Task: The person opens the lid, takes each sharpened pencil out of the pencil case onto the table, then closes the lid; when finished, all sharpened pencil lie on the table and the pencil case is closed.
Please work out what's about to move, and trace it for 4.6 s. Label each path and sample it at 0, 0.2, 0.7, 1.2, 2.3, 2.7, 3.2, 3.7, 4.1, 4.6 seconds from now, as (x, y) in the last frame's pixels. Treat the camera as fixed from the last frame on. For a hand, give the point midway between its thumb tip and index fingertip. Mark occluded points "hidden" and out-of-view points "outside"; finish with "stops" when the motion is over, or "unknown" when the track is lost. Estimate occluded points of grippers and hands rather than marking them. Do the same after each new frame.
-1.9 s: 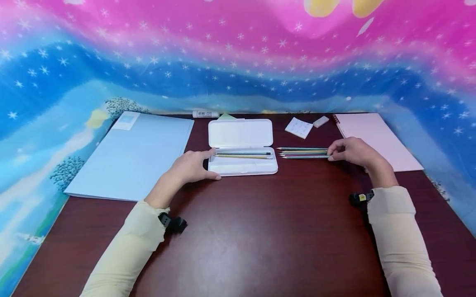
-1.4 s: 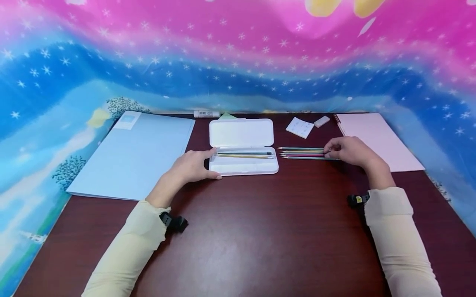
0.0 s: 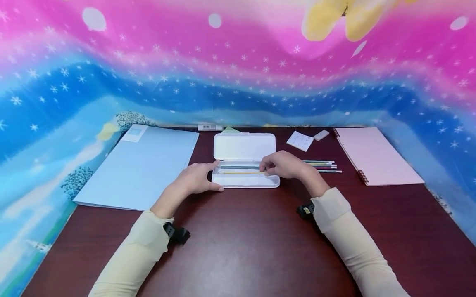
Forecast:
yellow pencil: (246, 172) (246, 172) (254, 164) (288, 163) (311, 167) stops
right hand: (260, 173) (260, 173) (271, 162) (301, 161) (326, 167) (326, 170) (324, 170) (317, 165) (292, 156) (261, 165)

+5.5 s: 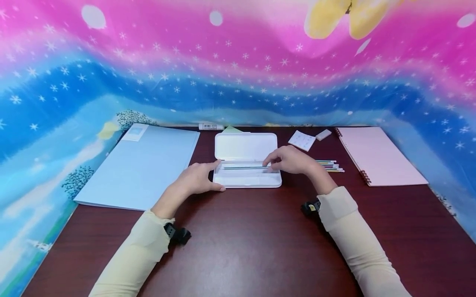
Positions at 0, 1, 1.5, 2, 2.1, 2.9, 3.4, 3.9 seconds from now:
teal pencil: (248, 167) (290, 166) (305, 167) (306, 168) (307, 169) (313, 171) stops
right hand: (262, 168) (303, 163) (318, 165) (322, 166) (321, 167) (328, 171) (327, 170) (316, 163)

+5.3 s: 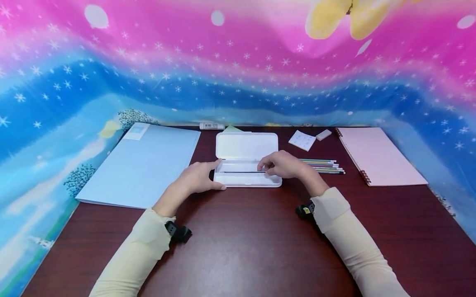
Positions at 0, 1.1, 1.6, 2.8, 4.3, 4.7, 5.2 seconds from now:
dark blue pencil: (248, 172) (265, 164) (277, 164) (311, 172) (312, 172) (312, 172) hidden
right hand: (257, 173) (278, 163) (289, 163) (322, 171) (323, 167) (293, 153) (269, 133)

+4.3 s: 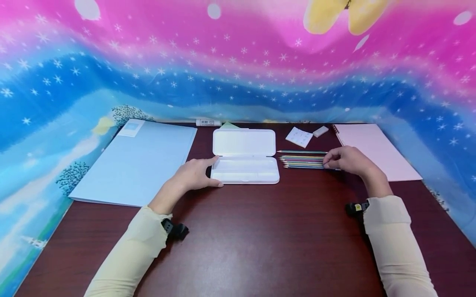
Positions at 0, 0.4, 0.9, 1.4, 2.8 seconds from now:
right hand: (320, 164) (290, 150) (266, 130) (263, 137) (253, 175)

